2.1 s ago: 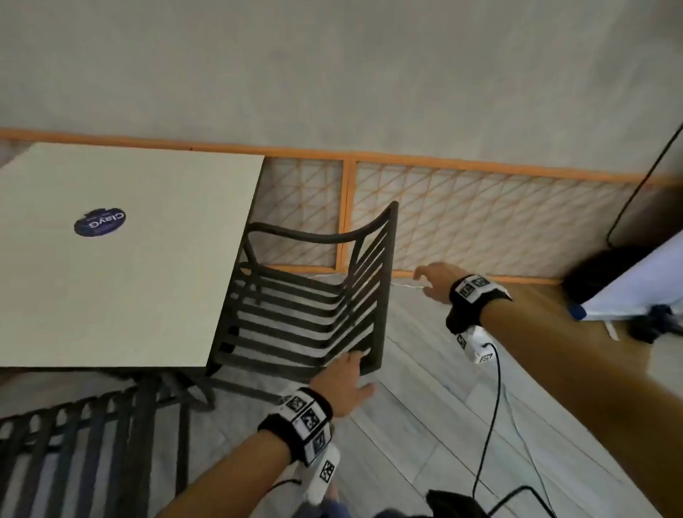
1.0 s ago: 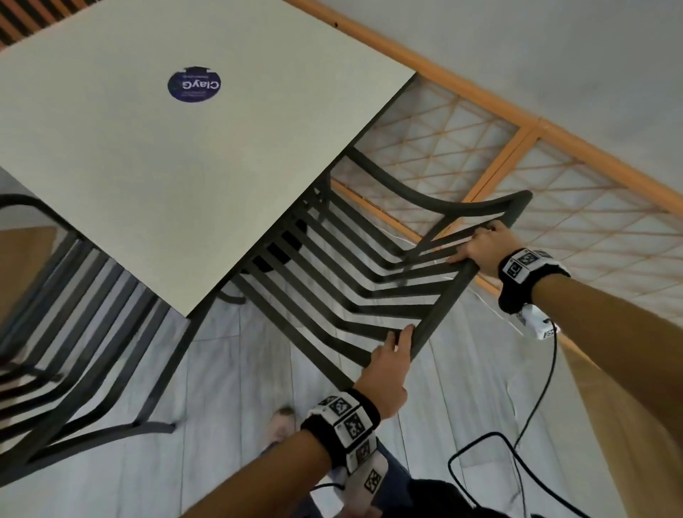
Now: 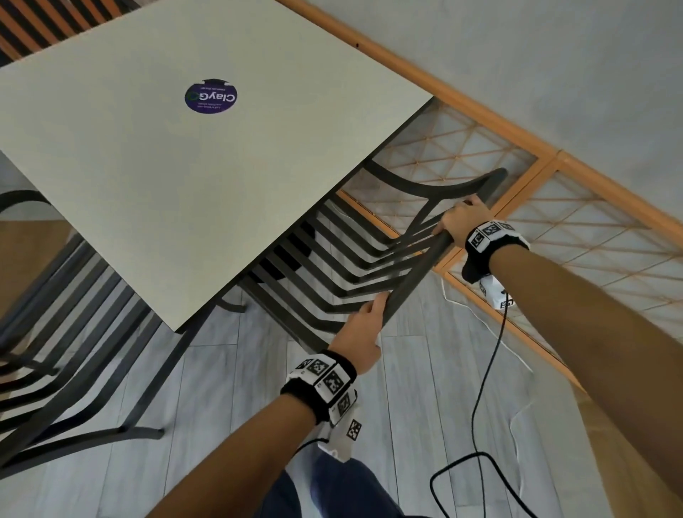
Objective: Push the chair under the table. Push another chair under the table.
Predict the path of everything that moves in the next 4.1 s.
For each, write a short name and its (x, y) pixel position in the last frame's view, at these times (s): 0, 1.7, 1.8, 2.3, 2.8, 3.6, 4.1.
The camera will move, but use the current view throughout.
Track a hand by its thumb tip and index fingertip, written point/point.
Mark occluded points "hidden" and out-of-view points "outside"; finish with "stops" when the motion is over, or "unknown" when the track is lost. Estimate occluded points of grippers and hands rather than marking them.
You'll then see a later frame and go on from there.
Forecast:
dark slatted armchair: (361, 262) (172, 321) stops
dark slatted armchair: (75, 352) (75, 352) (78, 349) (87, 341) (92, 340) (102, 322) (125, 301)

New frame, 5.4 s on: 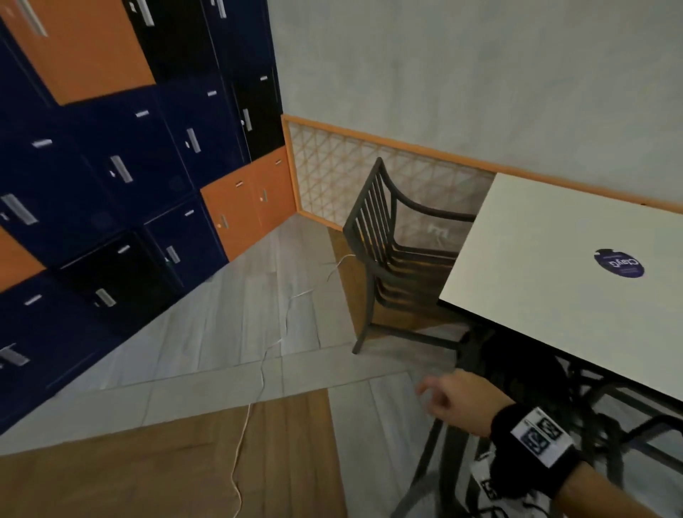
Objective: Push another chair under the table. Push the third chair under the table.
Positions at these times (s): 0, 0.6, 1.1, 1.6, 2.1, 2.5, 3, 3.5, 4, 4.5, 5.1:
dark slatted armchair: (406, 262) (406, 262) (394, 237) (383, 212) (398, 214) (409, 213) (426, 216) (427, 216) (422, 223) (424, 233) (425, 231)

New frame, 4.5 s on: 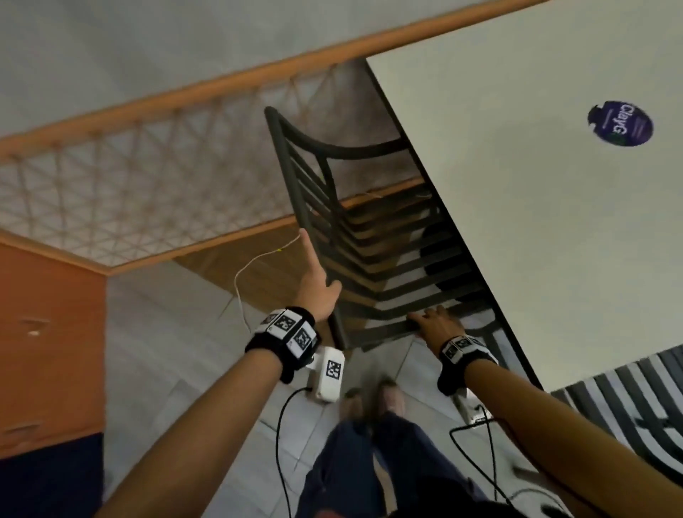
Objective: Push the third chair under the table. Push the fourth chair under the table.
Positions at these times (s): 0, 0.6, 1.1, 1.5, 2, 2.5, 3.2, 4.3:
dark slatted armchair: (630, 406) (630, 406) (630, 406) (630, 406) (630, 406) (630, 406) outside outside
dark slatted armchair: (368, 246) (365, 241) (365, 250) (361, 250) (353, 251) stops
left hand: (337, 281)/(303, 228) (330, 264)/(301, 215) (333, 275)/(307, 220) (337, 277)/(303, 227) (326, 328)/(329, 323) (546, 447)/(559, 469) (597, 439)/(585, 444) (595, 462)/(578, 462)
right hand: (416, 329)/(407, 313) (409, 324)/(398, 310) (413, 331)/(402, 315) (413, 340)/(413, 318) (482, 438)/(482, 423) outside outside outside

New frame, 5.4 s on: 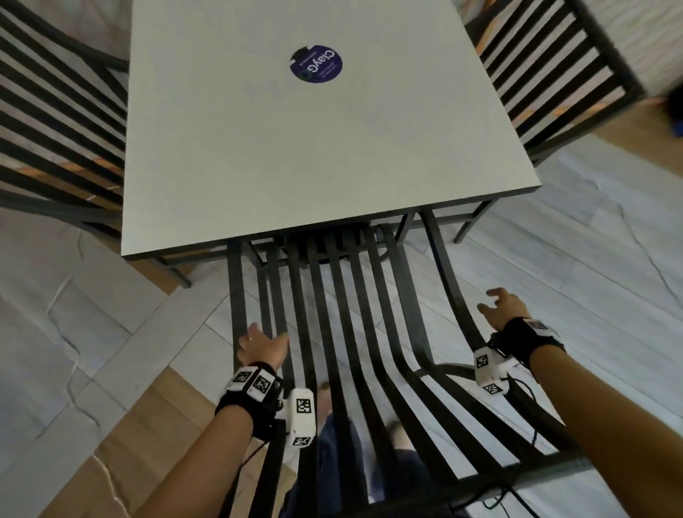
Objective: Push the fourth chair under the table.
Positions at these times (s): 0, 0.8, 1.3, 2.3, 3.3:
dark slatted armchair: (539, 96) (539, 96) (534, 94) (487, 94) (498, 101)
left hand: (284, 336)/(253, 326) (614, 221)/(594, 211) (603, 161)/(581, 153) (555, 121)/(544, 136) (561, 138)/(541, 136)
right hand: (478, 305)/(490, 295) outside outside (609, 66)/(616, 22) (628, 77)/(637, 38)

